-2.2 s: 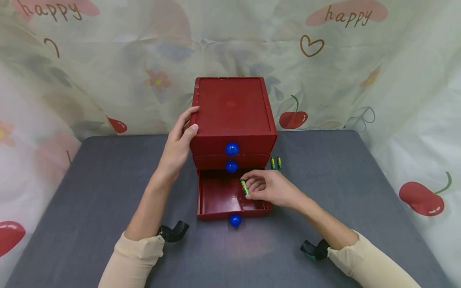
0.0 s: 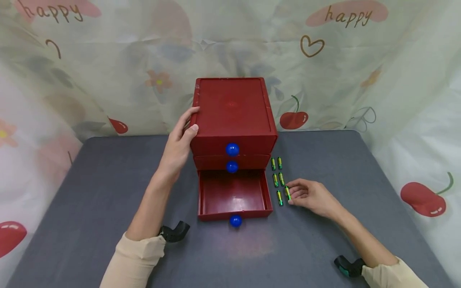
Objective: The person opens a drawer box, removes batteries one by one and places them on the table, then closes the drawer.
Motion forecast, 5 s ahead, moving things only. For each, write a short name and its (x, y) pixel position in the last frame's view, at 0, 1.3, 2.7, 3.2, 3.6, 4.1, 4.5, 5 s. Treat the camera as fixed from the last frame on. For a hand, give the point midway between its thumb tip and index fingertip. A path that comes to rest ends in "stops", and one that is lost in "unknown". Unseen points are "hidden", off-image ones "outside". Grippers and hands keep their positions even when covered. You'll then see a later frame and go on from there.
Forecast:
right hand: (284, 193) (285, 193) (272, 222) (259, 230) (249, 227) (243, 224) (236, 225) (234, 222)

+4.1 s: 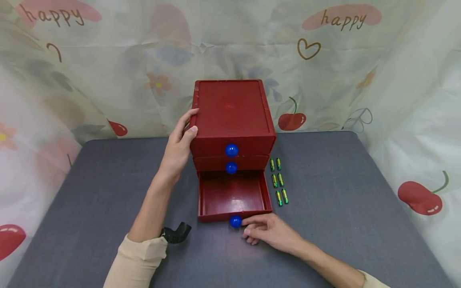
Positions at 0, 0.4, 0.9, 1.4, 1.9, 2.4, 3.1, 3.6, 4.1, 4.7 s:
red drawer with blue knob: (234, 198) (234, 198) (233, 198) (232, 195) (233, 192) (232, 190) (231, 187) (231, 183) (231, 181) (230, 179)
right hand: (243, 224) (236, 225) (234, 223) (232, 219) (232, 214) (232, 208) (232, 199) (232, 195) (232, 190) (230, 188)

